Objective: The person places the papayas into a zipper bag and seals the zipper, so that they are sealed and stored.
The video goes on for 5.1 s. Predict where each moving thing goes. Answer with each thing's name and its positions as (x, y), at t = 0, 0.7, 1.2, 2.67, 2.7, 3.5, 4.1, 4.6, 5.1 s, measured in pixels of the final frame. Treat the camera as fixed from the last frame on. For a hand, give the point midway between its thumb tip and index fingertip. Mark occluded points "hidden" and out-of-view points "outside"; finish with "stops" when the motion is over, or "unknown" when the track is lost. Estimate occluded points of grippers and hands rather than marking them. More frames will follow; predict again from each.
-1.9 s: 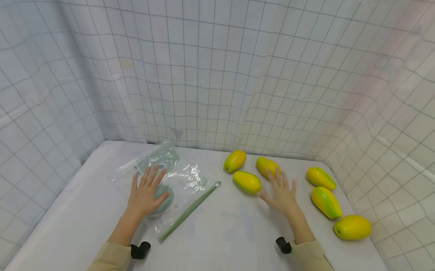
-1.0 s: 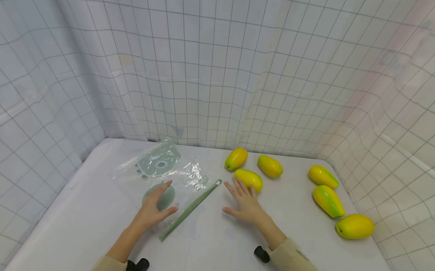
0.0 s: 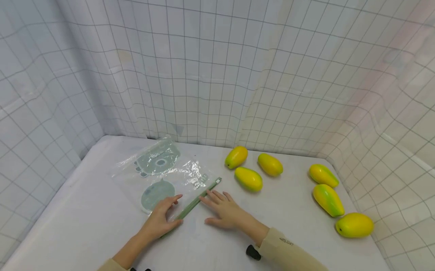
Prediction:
left hand: (175, 207) (175, 208) (175, 213) (168, 210) (168, 210) (167, 206) stops

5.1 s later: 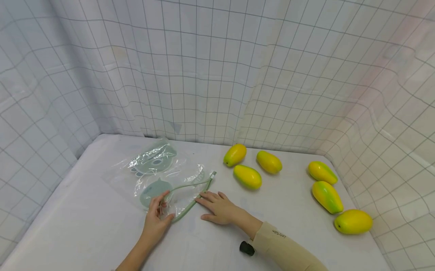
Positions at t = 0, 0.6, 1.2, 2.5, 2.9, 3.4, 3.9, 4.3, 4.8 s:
yellow papaya: (247, 177) (247, 177) (247, 177) (247, 177) (247, 177) (247, 176) (248, 177) (243, 175) (225, 182)

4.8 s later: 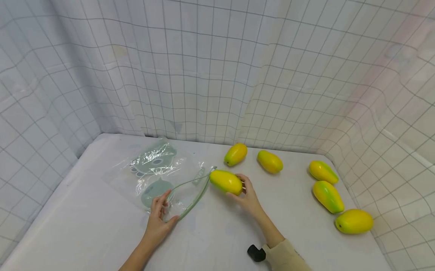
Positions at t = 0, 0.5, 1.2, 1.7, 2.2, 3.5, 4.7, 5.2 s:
yellow papaya: (226, 182) (209, 192) (195, 194) (192, 196) (186, 196) stops
right hand: (225, 183) (208, 191) (194, 194) (190, 195) (187, 195) (187, 193) (191, 195) (192, 197)

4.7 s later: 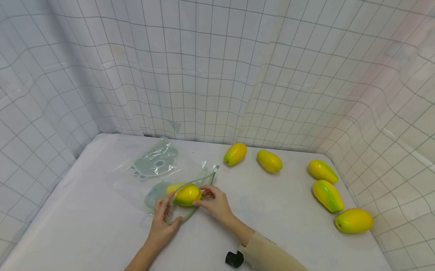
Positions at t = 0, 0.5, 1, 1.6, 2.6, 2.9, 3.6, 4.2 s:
right hand: (190, 195) (191, 197) (190, 198) (205, 189) (267, 163) stops

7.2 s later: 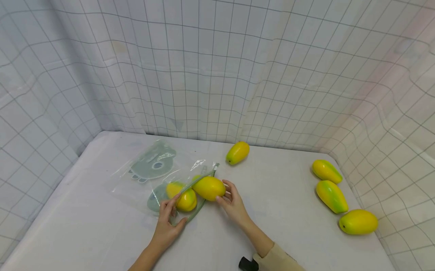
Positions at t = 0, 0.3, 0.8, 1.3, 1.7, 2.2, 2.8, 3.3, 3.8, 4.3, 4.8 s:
yellow papaya: (209, 188) (206, 187) (202, 185) (199, 183) (198, 181) (195, 179) (193, 178) stops
right hand: (212, 188) (210, 188) (207, 188) (204, 186) (204, 184) (200, 183) (200, 182) (225, 161) (235, 144) (233, 147) (234, 152)

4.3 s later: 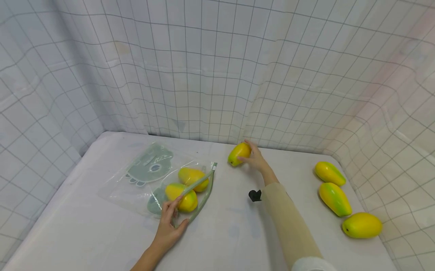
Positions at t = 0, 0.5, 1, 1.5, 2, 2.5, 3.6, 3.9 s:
yellow papaya: (239, 154) (239, 156) (241, 156) (241, 160) (236, 174) (223, 193) (211, 191) (208, 189)
right hand: (235, 148) (236, 153) (237, 155) (238, 160) (234, 175) (222, 192) (209, 190) (206, 189)

